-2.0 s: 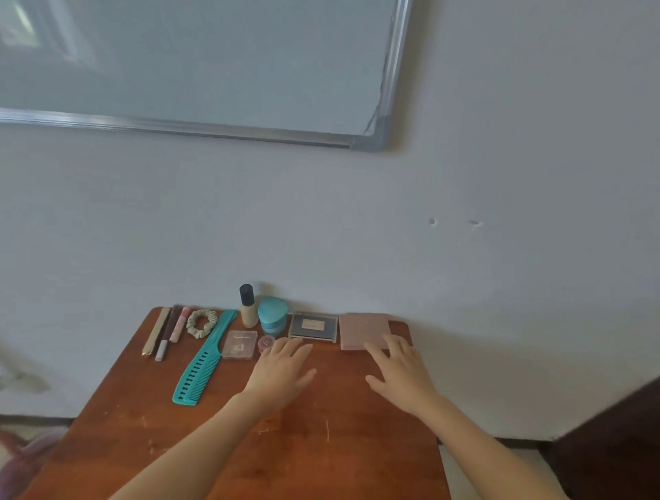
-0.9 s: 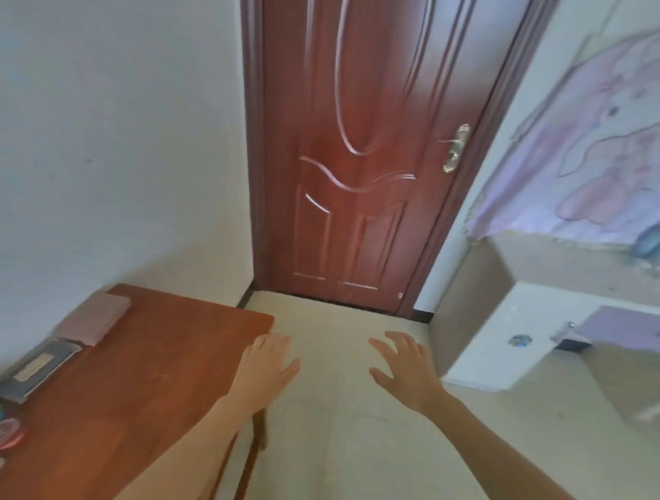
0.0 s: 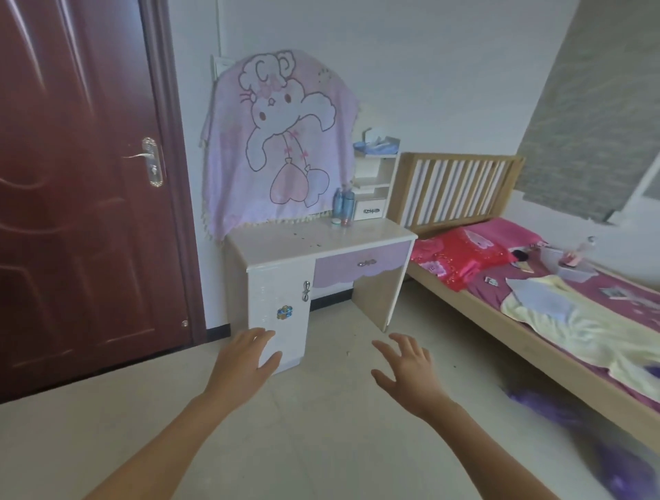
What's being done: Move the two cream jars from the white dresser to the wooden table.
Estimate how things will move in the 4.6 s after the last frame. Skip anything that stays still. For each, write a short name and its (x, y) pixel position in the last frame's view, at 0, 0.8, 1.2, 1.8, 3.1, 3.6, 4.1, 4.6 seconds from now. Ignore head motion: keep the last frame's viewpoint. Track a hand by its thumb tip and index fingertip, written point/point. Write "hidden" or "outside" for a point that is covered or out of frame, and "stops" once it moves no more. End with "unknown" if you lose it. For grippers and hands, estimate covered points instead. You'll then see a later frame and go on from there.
small white-lidded cream jar: (336, 222) (336, 222) (336, 222) (336, 222) (336, 222) (336, 222) (331, 219) (308, 217)
clear jar with pink lid: (346, 222) (346, 222) (346, 222) (346, 222) (346, 222) (343, 221) (341, 217) (322, 207)
left hand: (279, 350)/(272, 332) (314, 284)/(306, 286) (360, 241)/(351, 241) (335, 223)/(326, 228) (344, 220)/(337, 224) (342, 225)/(334, 221) (335, 221)/(327, 215) (313, 218)/(300, 212)
right hand: (370, 364)/(371, 333) (382, 299)/(382, 284) (402, 258)/(401, 249) (366, 228)/(365, 223) (354, 218)/(350, 213) (342, 223)/(339, 217) (340, 219)/(337, 214) (326, 207)/(315, 206)

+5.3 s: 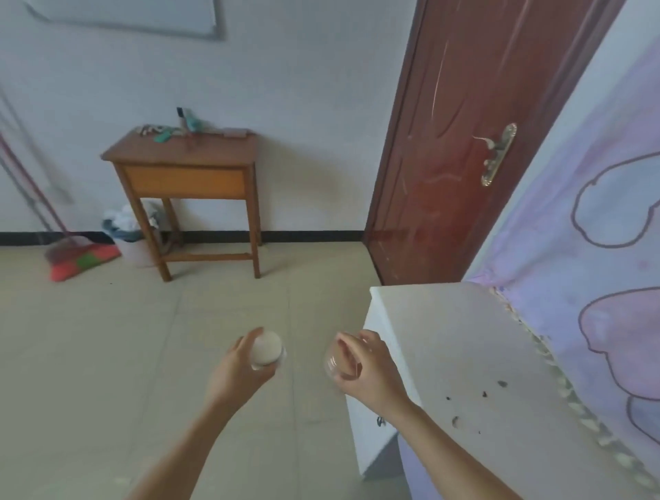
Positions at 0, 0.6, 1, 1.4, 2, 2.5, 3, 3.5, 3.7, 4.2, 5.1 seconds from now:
small white-lidded cream jar: (266, 350) (35, 304) (40, 252) (63, 202) (103, 154) (162, 139) (183, 137) (193, 134) (196, 133) stops
clear jar with pink lid: (342, 361) (139, 293) (134, 239) (138, 184) (149, 145) (200, 136) (214, 133) stops
left hand: (284, 362)/(264, 332) (47, 312)/(29, 280) (53, 257)/(34, 233) (76, 206)/(55, 190) (111, 155)/(96, 143) (168, 139)/(158, 130) (189, 136)/(180, 130) (195, 134)/(193, 127) (198, 134)/(197, 127) stops
right hand: (331, 371)/(333, 336) (127, 306)/(136, 267) (126, 252)/(129, 219) (131, 196)/(131, 172) (143, 151)/(142, 135) (195, 141)/(197, 128) (209, 137)/(210, 126) stops

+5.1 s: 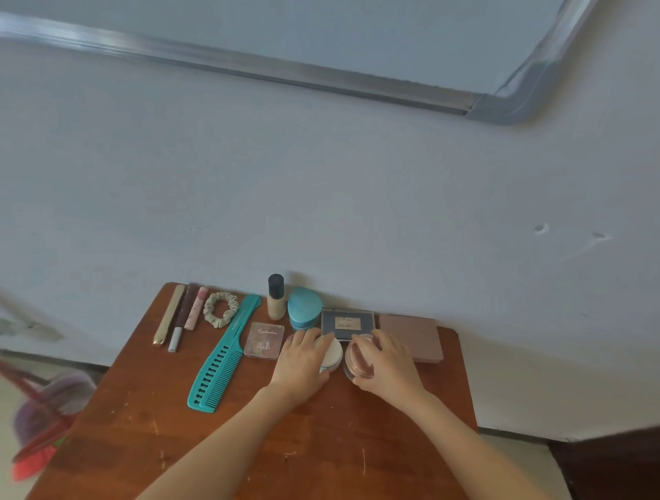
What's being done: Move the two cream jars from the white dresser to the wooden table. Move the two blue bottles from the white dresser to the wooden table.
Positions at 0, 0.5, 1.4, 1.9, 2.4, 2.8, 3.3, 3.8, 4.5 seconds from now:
left hand: (324, 363)/(329, 327) (326, 370)/(320, 331) (307, 408)/(322, 363) unknown
right hand: (351, 373)/(351, 328) (362, 371)/(370, 331) (369, 465)/(405, 431) unknown

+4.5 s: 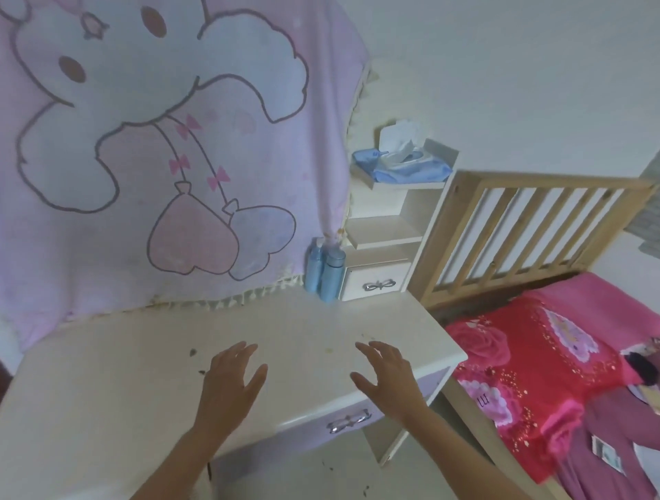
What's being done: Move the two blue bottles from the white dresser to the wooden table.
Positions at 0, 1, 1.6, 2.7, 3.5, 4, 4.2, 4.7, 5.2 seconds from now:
blue pump bottle: (315, 266) (315, 266) (316, 263) (240, 341) hidden hidden hidden hidden hidden
blue bottle with round cap: (332, 274) (329, 269) (332, 274) (290, 286) outside hidden hidden hidden hidden
left hand: (263, 365)/(253, 350) (301, 283)/(289, 271) (324, 259)/(317, 251) (250, 333)/(232, 334) unknown
right hand: (351, 371)/(355, 341) (325, 285)/(323, 253) (329, 271)/(325, 253) (283, 292)/(277, 256) unknown

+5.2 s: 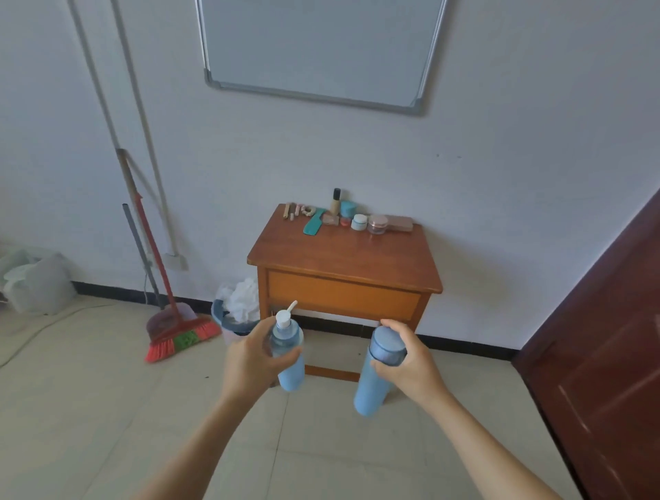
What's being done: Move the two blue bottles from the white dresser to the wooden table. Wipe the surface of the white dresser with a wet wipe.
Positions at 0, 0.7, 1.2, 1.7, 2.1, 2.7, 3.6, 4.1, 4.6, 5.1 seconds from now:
blue pump bottle: (288, 354) (359, 249) (390, 220) (401, 213) (400, 214) (401, 214) (398, 214) (398, 214) hidden hidden
blue bottle with round cap: (379, 370) (424, 249) (422, 219) (423, 212) (419, 212) (419, 211) (417, 212) (417, 212) hidden hidden
left hand: (305, 347)/(286, 327) (367, 239)/(359, 229) (397, 211)/(390, 206) (408, 202)/(401, 197) (407, 204)/(400, 199) (408, 208)/(400, 199) (389, 211)/(387, 205) (418, 237)/(426, 232) (445, 384)/(507, 413) unknown
right hand: (369, 363)/(378, 323) (419, 246)/(426, 223) (419, 217)/(426, 200) (420, 209)/(426, 195) (415, 209)/(420, 196) (418, 209)/(428, 194) (428, 222)/(436, 216) (467, 278)/(489, 281) outside unknown

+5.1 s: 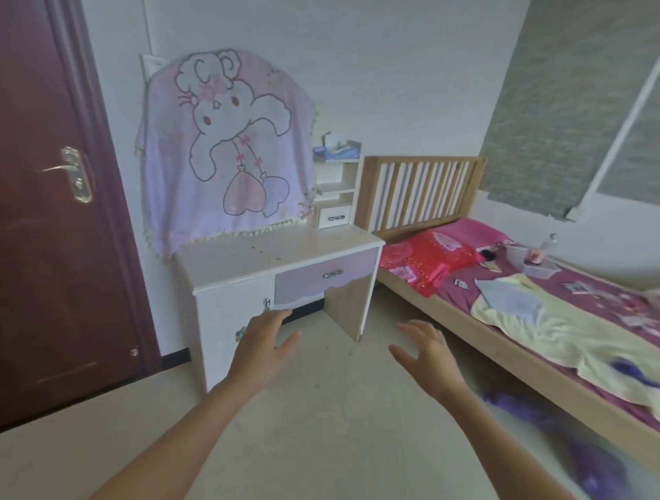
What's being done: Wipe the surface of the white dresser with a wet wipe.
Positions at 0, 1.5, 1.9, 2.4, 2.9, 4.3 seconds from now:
left hand: (297, 327)/(290, 306) (360, 171)/(353, 165) (348, 149)/(337, 149) (347, 146)/(335, 144) (338, 158)/(331, 161) (338, 156)/(328, 158)
right hand: (390, 346)/(395, 322) (392, 162)/(390, 154) (365, 149)/(363, 144) (351, 143)/(347, 147) (340, 150)/(340, 156) (340, 145)/(344, 144)

